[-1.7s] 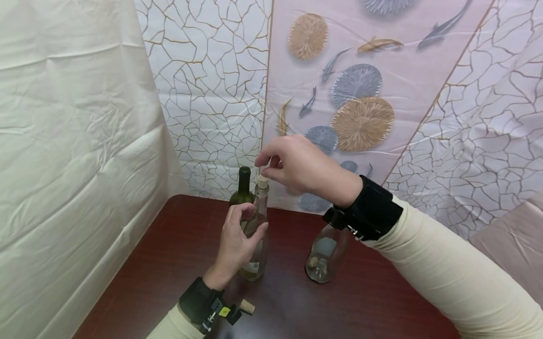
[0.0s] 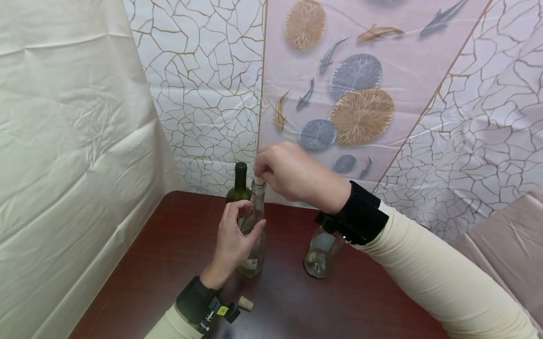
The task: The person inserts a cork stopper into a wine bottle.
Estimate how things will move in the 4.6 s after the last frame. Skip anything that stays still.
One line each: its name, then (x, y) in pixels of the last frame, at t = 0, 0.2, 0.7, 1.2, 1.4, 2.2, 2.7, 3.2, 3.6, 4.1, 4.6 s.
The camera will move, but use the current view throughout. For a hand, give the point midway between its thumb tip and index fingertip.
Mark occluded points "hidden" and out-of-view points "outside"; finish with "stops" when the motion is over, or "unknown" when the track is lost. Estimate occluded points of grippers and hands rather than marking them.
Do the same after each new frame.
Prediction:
tan cork stopper: (259, 179) (259, 177) (293, 176) stops
clear glass bottle with white label: (253, 233) (254, 232) (259, 231) (265, 230) (267, 231) (280, 231) stops
left hand: (263, 212) (264, 211) (270, 210) (276, 210) (279, 210) (293, 212) (292, 216) (237, 255) (226, 276) (223, 277) (221, 278)
right hand: (268, 174) (268, 173) (273, 192) (289, 216) (298, 222) (320, 240) (316, 250) (306, 272) (301, 291) (296, 292) (261, 286)

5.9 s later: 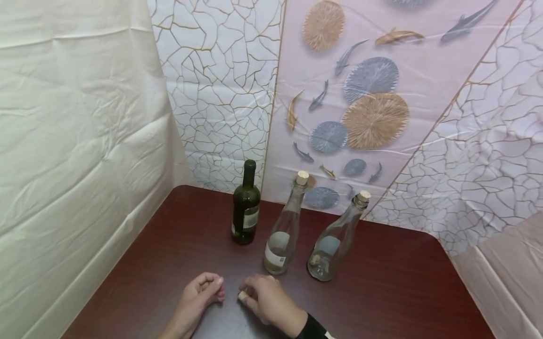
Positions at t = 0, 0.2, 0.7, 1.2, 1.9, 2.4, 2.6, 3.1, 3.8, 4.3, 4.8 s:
tan cork stopper: (243, 296) (244, 292) (252, 276) (256, 280) (255, 278) (254, 279) (254, 278) (255, 281) (256, 283) (266, 280) (272, 283)
left hand: (228, 277) (232, 278) (257, 279) (261, 282) (261, 281) (259, 278) (257, 277) (257, 279) (258, 282) (253, 249) (247, 200)
right hand: (245, 294) (247, 288) (259, 273) (263, 277) (267, 273) (265, 274) (263, 276) (261, 278) (263, 281) (275, 280) (281, 283)

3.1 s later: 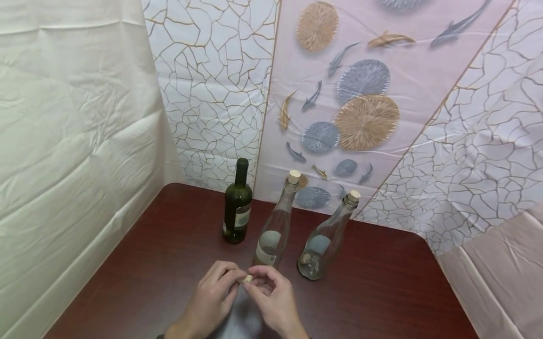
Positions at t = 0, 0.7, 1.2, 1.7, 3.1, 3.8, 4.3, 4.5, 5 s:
tan cork stopper: (246, 280) (247, 282) (257, 279) (263, 282) (265, 283) (264, 284) (262, 285) stops
dark green wine bottle: (238, 205) (238, 205) (238, 205) (238, 205) (240, 205) (239, 212) (239, 217) (239, 220) (238, 227)
left hand: (248, 278) (249, 280) (244, 247) (240, 198) (249, 176) (250, 184) (250, 190) (250, 192) (248, 199)
right hand: (252, 276) (253, 279) (266, 278) (272, 281) (274, 281) (273, 282) stops

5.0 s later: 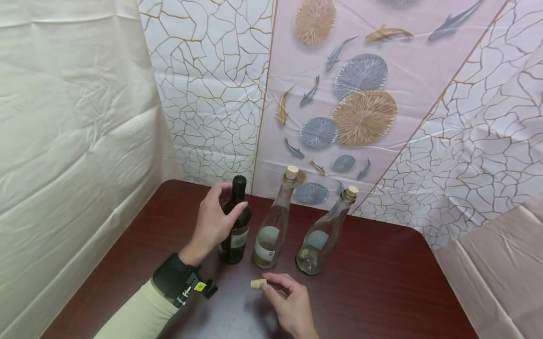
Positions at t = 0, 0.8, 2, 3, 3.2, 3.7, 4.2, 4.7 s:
tan cork stopper: (258, 283) (257, 264) (251, 216) (248, 188) (247, 185) (241, 179) (237, 180) (235, 181)
right hand: (268, 279) (265, 260) (256, 212) (251, 182) (251, 178) (243, 172) (239, 173) (237, 174)

